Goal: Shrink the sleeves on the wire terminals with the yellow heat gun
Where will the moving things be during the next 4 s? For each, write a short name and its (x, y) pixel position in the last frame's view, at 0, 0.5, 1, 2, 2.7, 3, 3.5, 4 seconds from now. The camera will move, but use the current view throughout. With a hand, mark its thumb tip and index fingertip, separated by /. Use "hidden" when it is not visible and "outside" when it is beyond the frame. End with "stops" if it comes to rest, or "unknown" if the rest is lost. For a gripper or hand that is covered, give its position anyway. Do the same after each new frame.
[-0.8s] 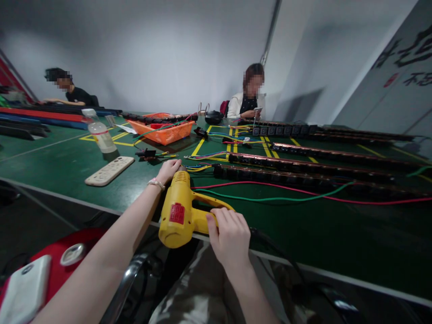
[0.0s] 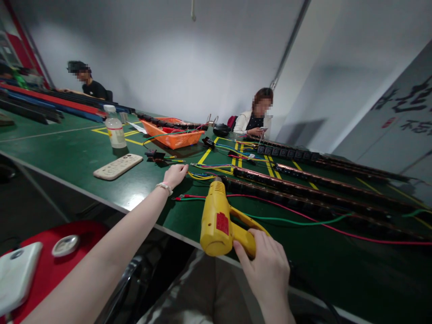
yellow heat gun: (222, 223) (219, 223) (182, 218) (194, 221) (209, 218) (207, 221) (180, 218) (176, 216)
right hand: (236, 241)/(247, 234) (229, 245)/(244, 233) (193, 237)/(209, 223) (206, 243)/(221, 227) (219, 240)/(237, 230) (216, 244)/(233, 230) (191, 241)/(209, 225) (185, 238)/(204, 222)

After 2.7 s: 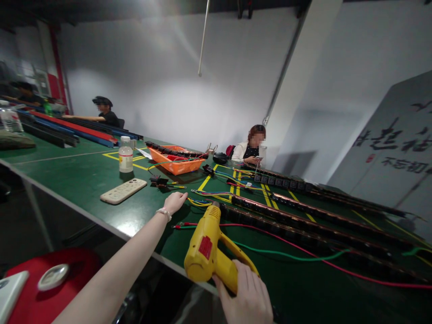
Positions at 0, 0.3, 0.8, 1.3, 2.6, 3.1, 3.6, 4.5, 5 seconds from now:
yellow heat gun: (208, 248) (205, 251) (180, 246) (176, 244) (200, 265) (218, 248) (218, 247) (179, 241) (180, 239)
right hand: (217, 273)/(234, 262) (214, 276)/(231, 262) (189, 272)/(207, 255) (184, 268)/(203, 251) (215, 288)/(229, 267) (228, 276)/(242, 261) (238, 259)/(239, 263) (201, 244)/(202, 254) (183, 269)/(199, 240)

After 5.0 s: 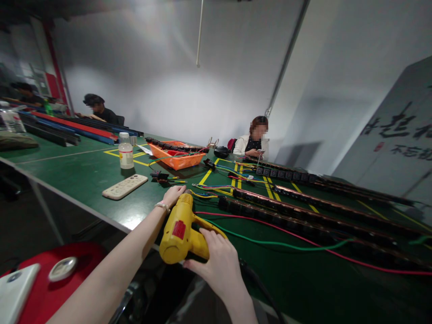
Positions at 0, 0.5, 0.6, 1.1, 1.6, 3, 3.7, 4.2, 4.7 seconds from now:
yellow heat gun: (181, 231) (179, 230) (178, 231) (183, 235) (209, 238) (176, 235) (184, 238) (201, 240) (215, 239)
right hand: (184, 260)/(200, 233) (190, 250)/(193, 237) (190, 249)/(192, 238) (198, 252)/(200, 244) (224, 254)/(223, 245) (186, 252)/(192, 242) (196, 254)/(199, 243) (216, 257)/(215, 243) (233, 260)/(230, 250)

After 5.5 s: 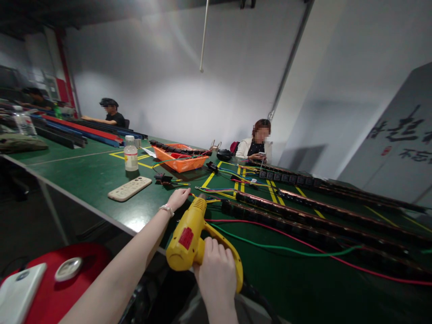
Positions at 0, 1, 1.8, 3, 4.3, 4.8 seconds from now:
yellow heat gun: (189, 237) (183, 242) (223, 243) (207, 244) (199, 244) (226, 248)
bunch of yellow and blue wires with terminals: (210, 201) hidden (203, 199) (201, 199) (197, 196) (203, 200)
right hand: (200, 260)/(205, 244) (199, 258)/(200, 248) (238, 261)/(236, 250) (221, 267)/(224, 255) (215, 262)/(215, 254) (241, 268)/(239, 257)

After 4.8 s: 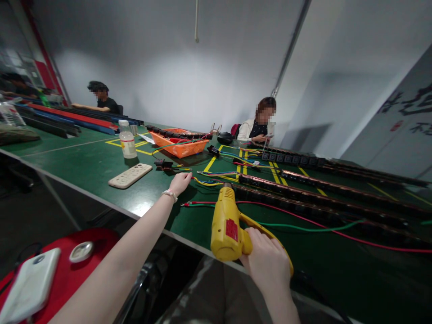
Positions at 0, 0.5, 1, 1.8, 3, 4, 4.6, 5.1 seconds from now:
yellow heat gun: (231, 228) (220, 227) (192, 223) (186, 223) (227, 227) (186, 224) (209, 230) (234, 229)
left hand: (192, 173)/(189, 183) (191, 173)/(191, 180) (192, 171)/(192, 180) (192, 171)/(190, 180) (193, 172)/(192, 181) (193, 171)/(190, 182) (194, 174)/(190, 185) (198, 181)/(195, 186)
right hand: (246, 245)/(245, 235) (237, 246)/(236, 235) (208, 239)/(210, 232) (203, 236)/(205, 231) (241, 246)/(241, 236) (201, 239)/(204, 230) (226, 242)/(224, 233) (249, 245)/(247, 237)

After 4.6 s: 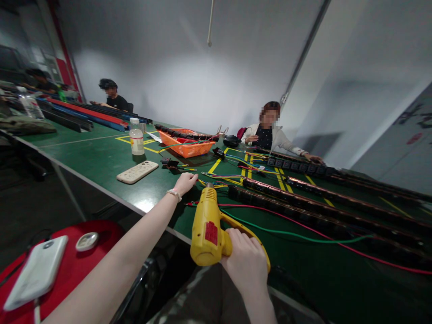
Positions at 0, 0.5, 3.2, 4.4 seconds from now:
yellow heat gun: (211, 231) (235, 233) (213, 231) (215, 230)
bunch of yellow and blue wires with terminals: (213, 185) (213, 187) (227, 192) (208, 186)
left hand: (199, 175)/(194, 185) (202, 182)/(199, 187) (210, 173)/(217, 174) (203, 183)/(203, 182)
right hand: (227, 245)/(226, 236) (250, 250)/(249, 241) (227, 246)/(230, 241) (229, 245)/(228, 239)

